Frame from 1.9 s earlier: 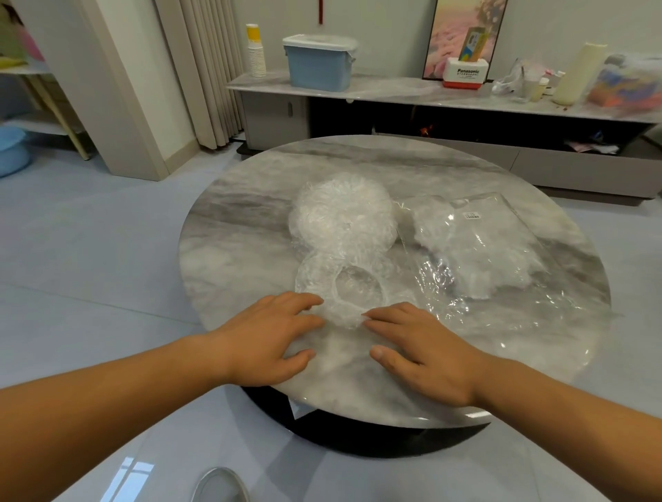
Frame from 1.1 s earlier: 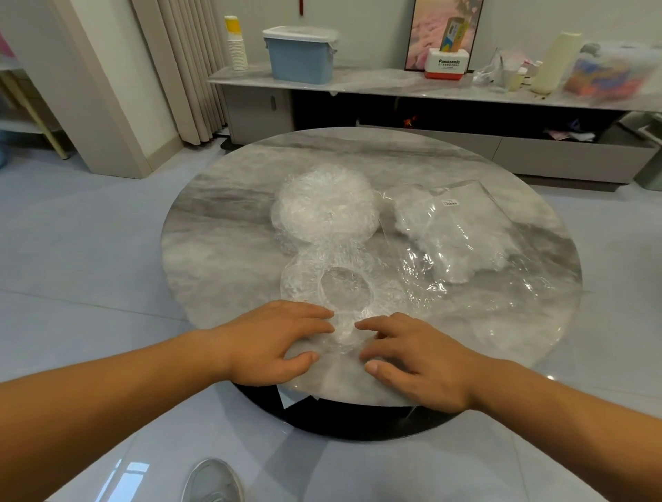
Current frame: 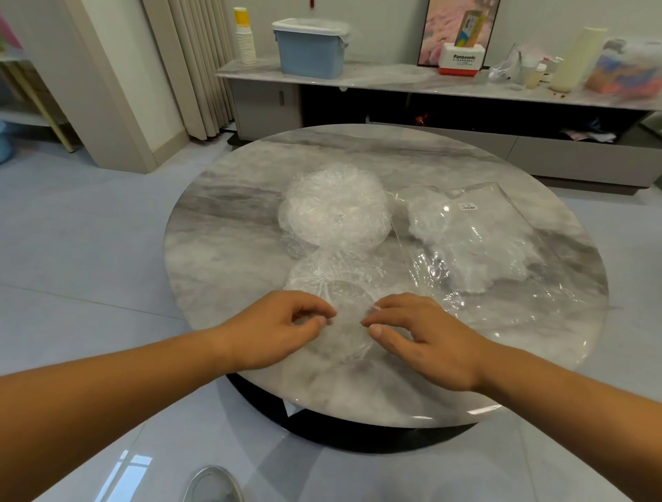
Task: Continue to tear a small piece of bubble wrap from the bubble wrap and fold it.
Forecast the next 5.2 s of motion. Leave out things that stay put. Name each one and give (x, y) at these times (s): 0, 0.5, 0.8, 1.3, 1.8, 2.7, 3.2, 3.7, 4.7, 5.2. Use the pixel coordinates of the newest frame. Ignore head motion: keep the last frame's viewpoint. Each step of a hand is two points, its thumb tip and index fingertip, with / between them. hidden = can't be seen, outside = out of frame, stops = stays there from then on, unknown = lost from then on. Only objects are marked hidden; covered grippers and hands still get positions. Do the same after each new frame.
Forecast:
clear crinkled plastic wrap piece: (339, 295) (341, 297) (340, 286) (340, 286) (342, 299) (338, 297) (356, 298) (357, 298) (379, 280) (376, 285)
left hand: (323, 319)/(339, 316) (326, 293)/(321, 295) (330, 290)/(314, 264) (331, 287)/(306, 231) (343, 288)/(325, 271) (330, 282)/(323, 290) (338, 277)/(351, 285) (357, 284)/(341, 275) (386, 264)/(394, 256) (372, 264)/(395, 283)
right hand: (369, 326)/(358, 327) (358, 302)/(383, 331) (344, 250)/(347, 271) (356, 243)/(346, 263) (346, 315)/(337, 326) (337, 333)/(327, 321) (359, 320)/(349, 320) (357, 330)/(351, 321) (444, 221)/(399, 244) (413, 261)/(386, 264)

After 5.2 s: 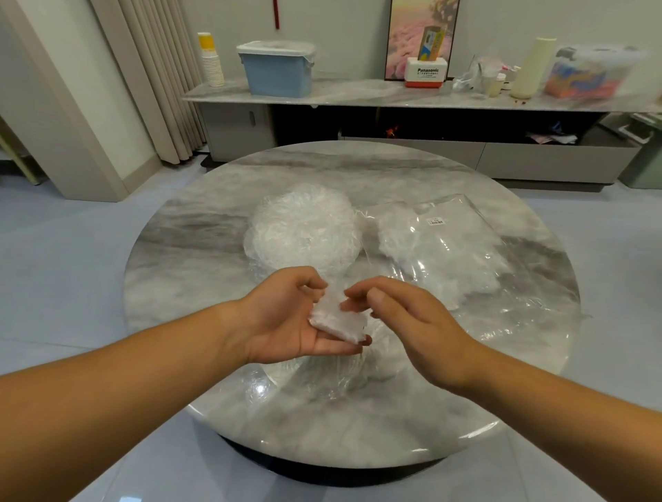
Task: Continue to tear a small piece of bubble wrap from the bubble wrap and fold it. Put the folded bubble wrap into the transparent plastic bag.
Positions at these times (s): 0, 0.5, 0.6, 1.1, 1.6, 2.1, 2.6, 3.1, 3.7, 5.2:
clear crinkled plastic wrap piece: (339, 316) (355, 290) (372, 289) (461, 293) (468, 337) (447, 311) (429, 282) (425, 266) (421, 289) (421, 289)
left hand: (334, 294)/(361, 310) (349, 286)/(365, 271) (366, 281)/(383, 267) (455, 339)/(448, 339) (470, 376)/(451, 305) (474, 384)/(454, 304) (444, 395)/(429, 333) (435, 397)/(427, 337) (429, 393)/(424, 334) (430, 400)/(433, 340)
right hand: (370, 292)/(346, 295) (397, 277)/(372, 303) (416, 271)/(386, 300) (530, 258)/(496, 286) (521, 283)/(490, 333) (497, 268)/(448, 307) (486, 254)/(432, 290) (460, 248)/(423, 275) (468, 255)/(440, 283) (491, 267)/(461, 296)

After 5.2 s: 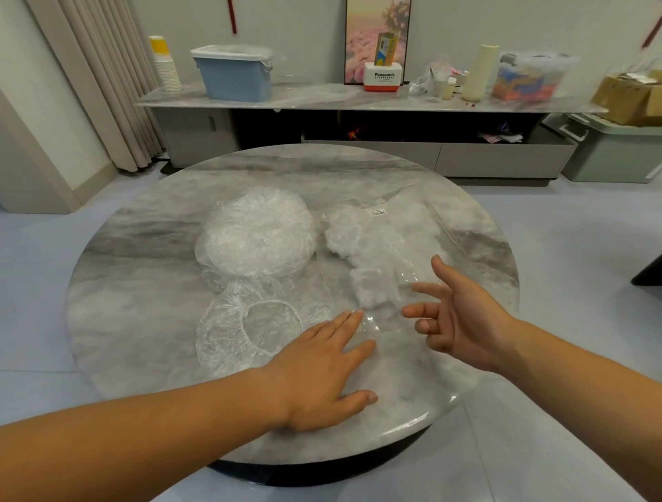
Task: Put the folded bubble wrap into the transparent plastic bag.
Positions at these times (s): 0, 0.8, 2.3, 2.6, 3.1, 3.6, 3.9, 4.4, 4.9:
clear crinkled plastic wrap piece: (253, 331) (267, 341) (268, 335) (271, 332) (258, 348) (258, 369) (259, 372) (252, 364) (249, 351)
left hand: (378, 389)/(382, 331) (259, 417)/(260, 382) (248, 340)/(222, 301) (249, 340)/(216, 291) (227, 358)/(223, 298) (244, 341)/(218, 343) (243, 377)/(211, 364) (223, 360)/(203, 359) (228, 348)/(215, 348)
right hand: (430, 258)/(408, 288) (283, 410)/(280, 371) (262, 339)/(270, 321) (242, 296)/(264, 278) (256, 346)/(251, 352) (256, 385)/(251, 364) (259, 400)/(258, 383) (254, 395)/(256, 364) (235, 402)/(240, 381)

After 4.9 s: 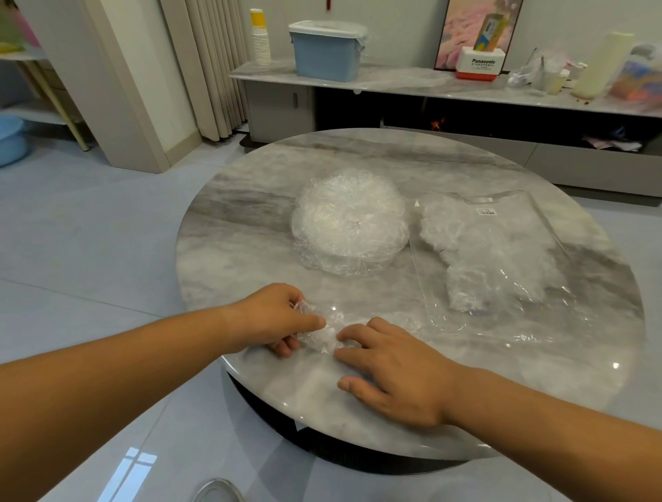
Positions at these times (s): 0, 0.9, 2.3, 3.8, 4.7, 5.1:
clear crinkled plastic wrap piece: (333, 330) (376, 323) (415, 303) (474, 293) (562, 341) (529, 317)
left hand: (325, 325)/(309, 322) (353, 321)/(357, 305) (402, 300)/(409, 289) (451, 293)/(450, 264) (493, 356)/(475, 309) (493, 369)/(478, 291)
right hand: (339, 379)/(333, 359) (364, 384)/(355, 356) (444, 259)/(426, 266) (500, 263)/(457, 295) (570, 284)/(529, 336) (547, 279)/(496, 316)

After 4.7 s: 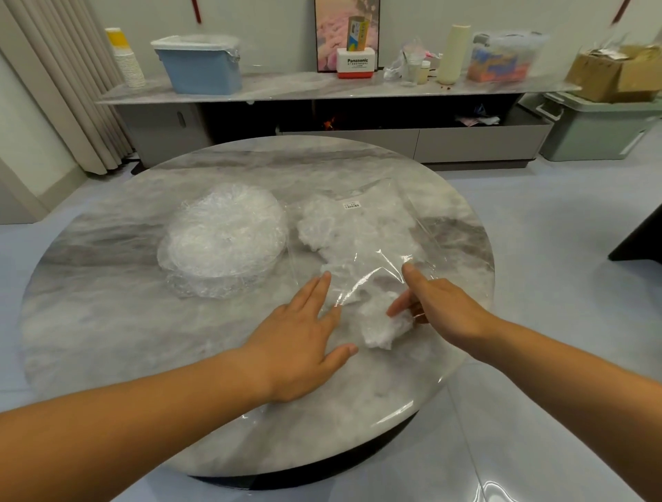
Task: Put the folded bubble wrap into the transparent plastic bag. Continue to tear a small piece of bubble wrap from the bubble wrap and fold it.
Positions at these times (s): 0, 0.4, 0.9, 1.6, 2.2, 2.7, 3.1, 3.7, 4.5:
clear crinkled plastic wrap piece: (383, 319) (361, 302) (332, 272) (343, 288) stops
clear crinkled plastic wrap piece: hidden hidden hidden hidden (214, 275) (214, 274) (221, 285) (223, 282) (200, 361)
transparent plastic bag: (367, 252) (364, 250) (356, 244) (361, 247) (366, 250) stops
left hand: (354, 344)/(344, 300) (353, 356)/(335, 284) (348, 382)/(343, 327) (342, 379)/(342, 328) (244, 289)/(238, 273) (224, 298)/(217, 284) (232, 286)/(231, 266) (231, 293)/(223, 256) (196, 413)/(199, 365)
right hand: (406, 260)/(387, 315) (388, 259)/(362, 302) (386, 229)/(342, 274) (379, 253)/(368, 282) (291, 275)/(298, 288) (253, 293)/(263, 306) (243, 303)/(250, 307) (251, 300)/(256, 289) (238, 377)/(228, 382)

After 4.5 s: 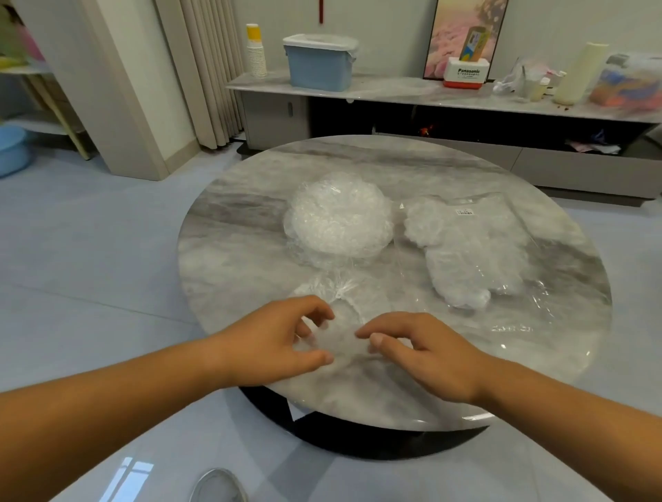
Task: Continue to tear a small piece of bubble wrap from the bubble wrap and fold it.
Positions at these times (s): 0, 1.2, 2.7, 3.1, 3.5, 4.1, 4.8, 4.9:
clear crinkled plastic wrap piece: (341, 316) (338, 300) (329, 338) (324, 335) (329, 331) (328, 317) (356, 301) (357, 299)
left hand: (335, 356)/(338, 319) (326, 308)/(297, 275) (334, 328)/(297, 328) (341, 313)/(298, 320) (317, 342)/(301, 337) (311, 320)/(305, 311) (322, 307)/(337, 302) (325, 309)/(338, 299)
right hand: (371, 336)/(356, 340) (343, 262)/(350, 249) (342, 372)/(333, 356) (342, 371)/(333, 353) (339, 371)/(332, 352) (335, 364)/(325, 329) (351, 356)/(339, 334) (360, 350)/(343, 332)

